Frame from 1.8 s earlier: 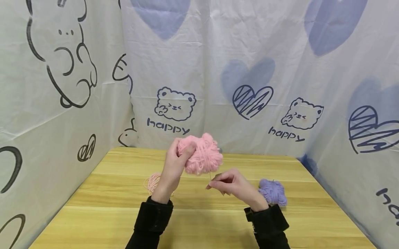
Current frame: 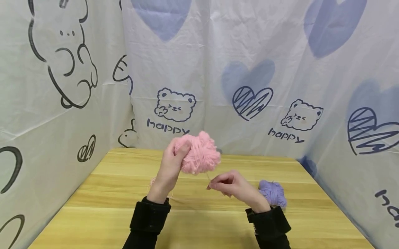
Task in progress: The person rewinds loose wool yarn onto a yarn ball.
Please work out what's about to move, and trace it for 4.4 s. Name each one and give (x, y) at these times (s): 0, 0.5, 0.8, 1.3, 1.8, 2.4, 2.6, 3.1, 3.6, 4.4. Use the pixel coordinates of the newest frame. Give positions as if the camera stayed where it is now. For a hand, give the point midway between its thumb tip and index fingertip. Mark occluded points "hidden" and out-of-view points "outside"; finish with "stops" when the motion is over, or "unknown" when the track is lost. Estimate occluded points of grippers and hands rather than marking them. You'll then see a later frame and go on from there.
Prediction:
pink yarn ball: (198, 154) (204, 177) (204, 192) (201, 173) (198, 156) (202, 184) (204, 193) (199, 171) (197, 156) (202, 193)
left hand: (189, 143) (204, 164) (210, 181) (201, 163) (190, 148) (204, 170) (208, 184) (199, 162) (190, 149) (207, 181)
right hand: (209, 187) (219, 188) (223, 175) (224, 171) (208, 186) (219, 187) (220, 180) (221, 172) (210, 185) (217, 186)

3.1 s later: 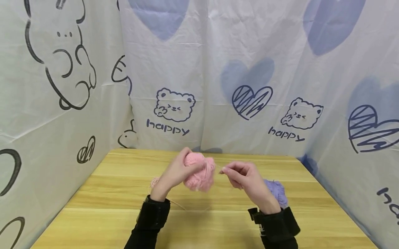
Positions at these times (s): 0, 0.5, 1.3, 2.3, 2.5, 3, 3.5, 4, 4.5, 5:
pink yarn ball: (199, 172) (197, 157) (202, 194) (203, 164) (205, 172) (207, 196) (205, 177) (202, 158) (203, 152) (210, 187)
left hand: (198, 163) (189, 149) (206, 182) (196, 153) (199, 166) (203, 191) (204, 175) (199, 157) (195, 149) (207, 180)
right hand: (221, 172) (210, 186) (217, 187) (212, 183) (219, 188) (221, 185) (220, 171) (211, 177) (207, 181) (222, 177)

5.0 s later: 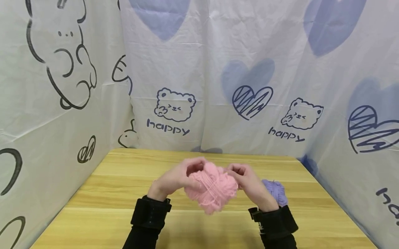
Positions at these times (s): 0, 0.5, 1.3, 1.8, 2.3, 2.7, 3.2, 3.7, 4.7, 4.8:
pink yarn ball: (211, 187) (208, 167) (207, 162) (212, 187) (210, 179) (210, 160) (210, 151) (214, 171) (209, 154) (208, 154)
left hand: (207, 180) (203, 165) (199, 156) (207, 181) (208, 175) (206, 159) (202, 151) (207, 163) (202, 152) (202, 151)
right hand: (222, 177) (222, 174) (214, 185) (226, 177) (226, 172) (220, 175) (212, 182) (227, 182) (212, 184) (212, 184)

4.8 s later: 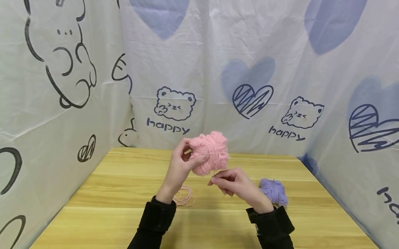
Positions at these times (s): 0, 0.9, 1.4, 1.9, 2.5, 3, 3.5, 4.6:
pink yarn ball: (208, 153) (212, 185) (208, 167) (208, 153) (213, 191) (204, 156) (210, 168) (205, 168)
left hand: (202, 150) (209, 177) (206, 165) (199, 151) (212, 181) (199, 154) (203, 159) (202, 163)
right hand: (212, 183) (227, 174) (220, 174) (212, 182) (229, 175) (217, 177) (219, 186) (220, 174)

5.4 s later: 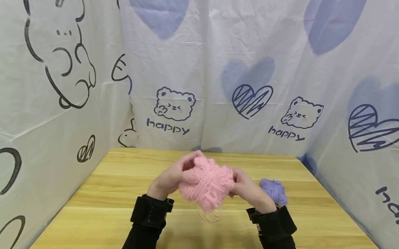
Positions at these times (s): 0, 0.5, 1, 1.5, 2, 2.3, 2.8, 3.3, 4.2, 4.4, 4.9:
pink yarn ball: (207, 183) (205, 190) (204, 161) (208, 161) (210, 188) (206, 184) (200, 158) (191, 146) (204, 187) (203, 181) (199, 154)
left hand: (201, 174) (205, 182) (198, 158) (200, 155) (207, 178) (207, 177) (192, 154) (184, 138) (205, 180) (204, 175) (190, 150)
right hand: (219, 188) (226, 174) (220, 175) (212, 183) (223, 181) (227, 170) (215, 177) (210, 187) (223, 173) (224, 170) (212, 178)

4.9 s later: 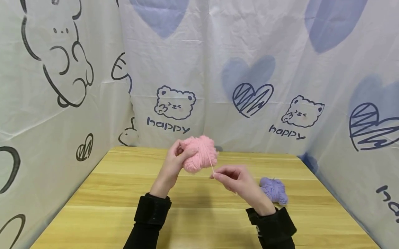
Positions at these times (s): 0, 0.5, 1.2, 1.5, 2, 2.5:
pink yarn ball: (199, 154) (200, 155) (205, 175) (205, 158) (206, 155) (206, 152)
left hand: (190, 149) (195, 147) (204, 170) (198, 154) (198, 148) (198, 149)
right hand: (213, 177) (209, 186) (222, 171) (211, 178) (215, 172) (219, 154)

